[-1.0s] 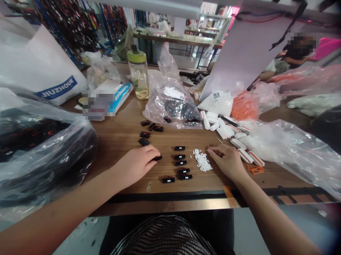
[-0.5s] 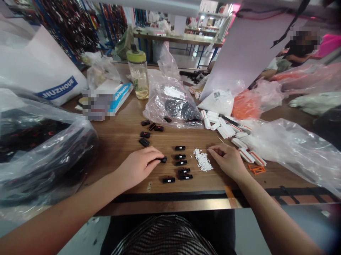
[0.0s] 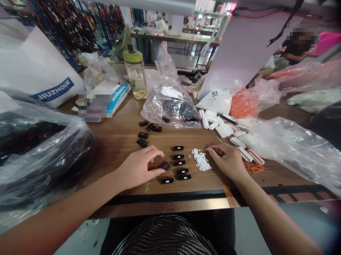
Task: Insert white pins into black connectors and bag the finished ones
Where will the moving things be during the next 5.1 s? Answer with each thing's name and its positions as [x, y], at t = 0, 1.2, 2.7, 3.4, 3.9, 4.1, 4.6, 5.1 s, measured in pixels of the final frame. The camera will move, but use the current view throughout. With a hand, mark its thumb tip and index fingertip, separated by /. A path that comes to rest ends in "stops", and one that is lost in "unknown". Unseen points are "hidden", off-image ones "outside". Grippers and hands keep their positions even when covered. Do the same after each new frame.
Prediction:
black connector: [166, 166] [162, 161] [159, 163] [161, 164] [163, 163] [162, 164] [163, 164] [159, 164]
left hand: [161, 169]/[162, 157] [159, 161]/[159, 161] [159, 166]/[161, 164] stops
right hand: [209, 149]/[208, 149] [208, 149]/[207, 153] [164, 159]/[165, 163] [173, 157]/[170, 157] [201, 148]/[202, 152] [203, 147]/[203, 152] [198, 149]/[199, 153] [163, 162]/[165, 165]

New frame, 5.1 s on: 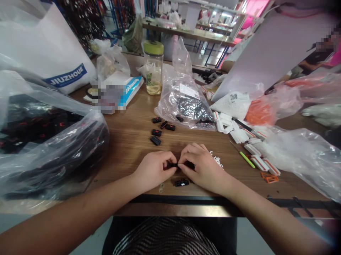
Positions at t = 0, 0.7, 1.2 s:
left hand: [172, 168]/[173, 167] [172, 169]/[173, 167] [176, 174]/[175, 171]
right hand: [180, 163]/[181, 167] [181, 168]/[179, 172] [216, 152]/[211, 152]

